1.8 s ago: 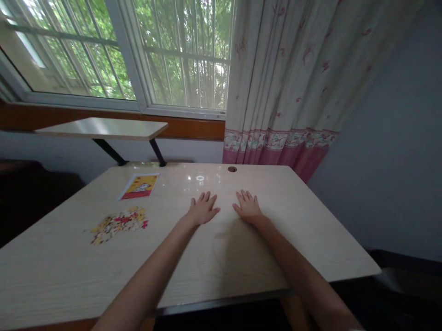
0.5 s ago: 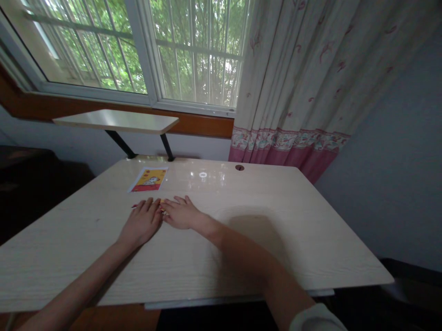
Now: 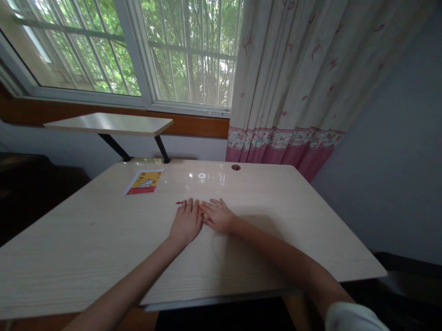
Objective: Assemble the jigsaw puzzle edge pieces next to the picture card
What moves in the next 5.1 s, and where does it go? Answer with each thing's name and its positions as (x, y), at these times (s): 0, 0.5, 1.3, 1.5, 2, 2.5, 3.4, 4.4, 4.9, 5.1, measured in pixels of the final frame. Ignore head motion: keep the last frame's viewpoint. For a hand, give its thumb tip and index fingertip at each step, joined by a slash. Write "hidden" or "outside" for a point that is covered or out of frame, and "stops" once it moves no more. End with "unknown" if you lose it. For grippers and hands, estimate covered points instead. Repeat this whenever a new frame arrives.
pile of jigsaw pieces: (203, 212) (244, 213) (237, 220) (234, 222) (233, 216) (234, 214) (229, 218) (237, 221) stops
yellow and red picture card: (144, 182) (144, 182) (146, 182) (157, 183) (182, 186) (185, 186) (183, 185) stops
left hand: (200, 212)/(197, 202) (240, 211)/(240, 200) (152, 190)/(146, 188) (162, 192)/(157, 192) (189, 197)/(187, 192) (192, 201)/(191, 194) (191, 201)/(189, 193) (214, 207)/(214, 198) (234, 226)/(238, 213) (233, 226)/(237, 215)
right hand: (203, 221)/(199, 205) (245, 220)/(239, 210) (234, 233)/(232, 204) (227, 237)/(224, 207) (228, 226)/(225, 209) (231, 224)/(226, 215) (224, 224)/(220, 220) (252, 209)/(248, 207) (240, 216)/(240, 214) (240, 216)/(240, 214)

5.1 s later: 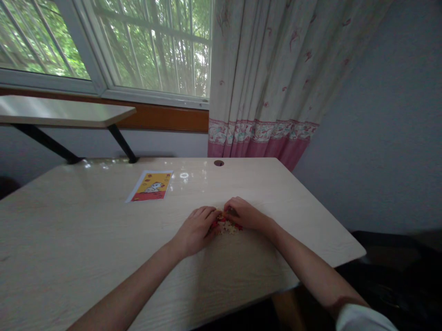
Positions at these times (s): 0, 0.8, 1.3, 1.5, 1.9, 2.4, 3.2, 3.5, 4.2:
left hand: (218, 227)/(222, 215) (216, 213)/(214, 216) (213, 211)/(212, 213) (213, 212)/(213, 213) (214, 210)/(215, 211) (215, 214)/(213, 218) (215, 213)/(214, 217) (214, 211)/(214, 205) (211, 210)/(213, 202)
right hand: (225, 216)/(226, 213) (218, 209)/(221, 207) (222, 207)/(221, 206) (221, 209)/(220, 209) (223, 205)/(223, 205) (221, 213)/(215, 210) (219, 216)/(218, 215) (223, 207)/(223, 208) (223, 207)/(220, 203)

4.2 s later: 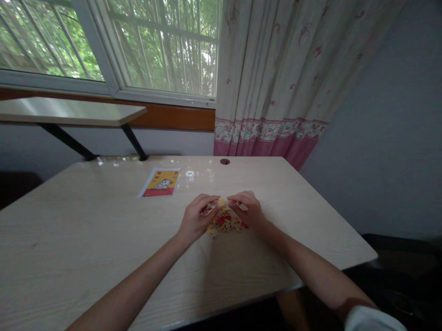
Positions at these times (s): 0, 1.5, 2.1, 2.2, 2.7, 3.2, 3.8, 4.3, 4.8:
yellow jigsaw edge piece: (222, 202) (226, 195) (200, 175) stops
left hand: (218, 207)/(220, 200) (190, 195)/(189, 191) (194, 200)/(195, 195) (194, 200)/(196, 196) (195, 200)/(196, 196) (195, 200)/(195, 196) (194, 200)/(195, 195) (195, 201)/(196, 196) (215, 215)/(221, 208)
right hand: (229, 204)/(227, 201) (230, 195)/(230, 195) (203, 176)/(204, 175) (203, 176)/(204, 176) (204, 175)/(203, 175) (204, 175)/(203, 175) (206, 175)/(204, 175) (229, 206)/(223, 203) (228, 208)/(225, 206)

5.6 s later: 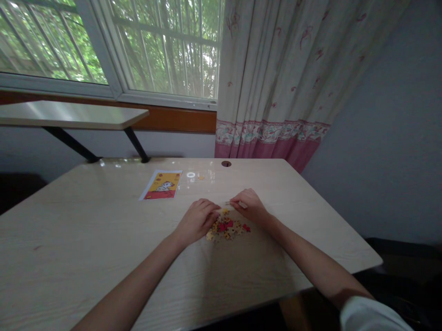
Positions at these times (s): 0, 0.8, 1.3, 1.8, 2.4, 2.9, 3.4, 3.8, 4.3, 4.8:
yellow jigsaw piece with red mark: (228, 203) (222, 208) (220, 208) (221, 208) (237, 192) (236, 189) (213, 177) (208, 177) stops
left hand: (218, 214)/(221, 211) (220, 210)/(221, 210) (221, 213)/(220, 211) (220, 208)/(219, 211) (210, 206)/(212, 209) stops
right hand: (232, 204)/(232, 205) (225, 212)/(223, 210) (225, 213)/(221, 206) (222, 214)/(222, 206) (240, 193)/(239, 187) (237, 193)/(236, 187) (214, 177)/(214, 175) stops

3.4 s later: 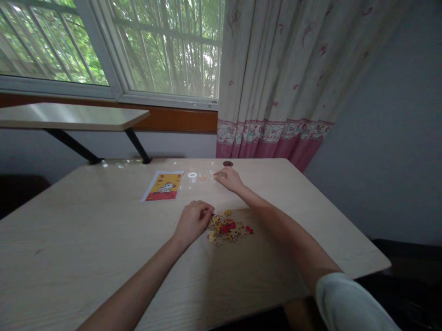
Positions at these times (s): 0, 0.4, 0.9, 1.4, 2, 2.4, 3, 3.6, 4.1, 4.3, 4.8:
yellow jigsaw edge piece: hidden hidden hidden hidden (228, 212) (229, 206) (223, 208) (222, 208) (235, 194) stops
left hand: (211, 209)/(213, 212) (211, 210)/(213, 213) (211, 210)/(213, 212) (210, 209)/(212, 212) (212, 210)/(214, 214) (218, 214)/(221, 215) (220, 211)/(221, 211) (218, 208)/(219, 210) (214, 206)/(216, 208) stops
right hand: (215, 177)/(215, 175) (210, 179)/(211, 176) (211, 178)/(212, 176) (213, 179)/(213, 177) (231, 215)/(228, 211) (231, 209)/(229, 205) (226, 211)/(226, 207) (227, 207)/(226, 208) (240, 193)/(238, 195) (239, 194)/(238, 196) (237, 191)/(236, 192)

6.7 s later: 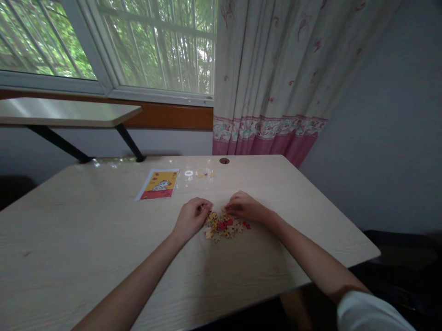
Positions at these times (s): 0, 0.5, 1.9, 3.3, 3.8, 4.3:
yellow jigsaw edge piece: hidden hidden (216, 202) (232, 191) (222, 175) (220, 175)
left hand: (210, 206)/(212, 207) (211, 207)/(214, 209) (217, 203)/(212, 200) (208, 219)/(207, 215) (207, 219)/(208, 214) (199, 223)/(203, 216)
right hand: (228, 214)/(227, 210) (228, 211)/(226, 210) (221, 205)/(221, 205) (238, 190)/(237, 190) (227, 176)/(226, 176) (225, 175)/(224, 174)

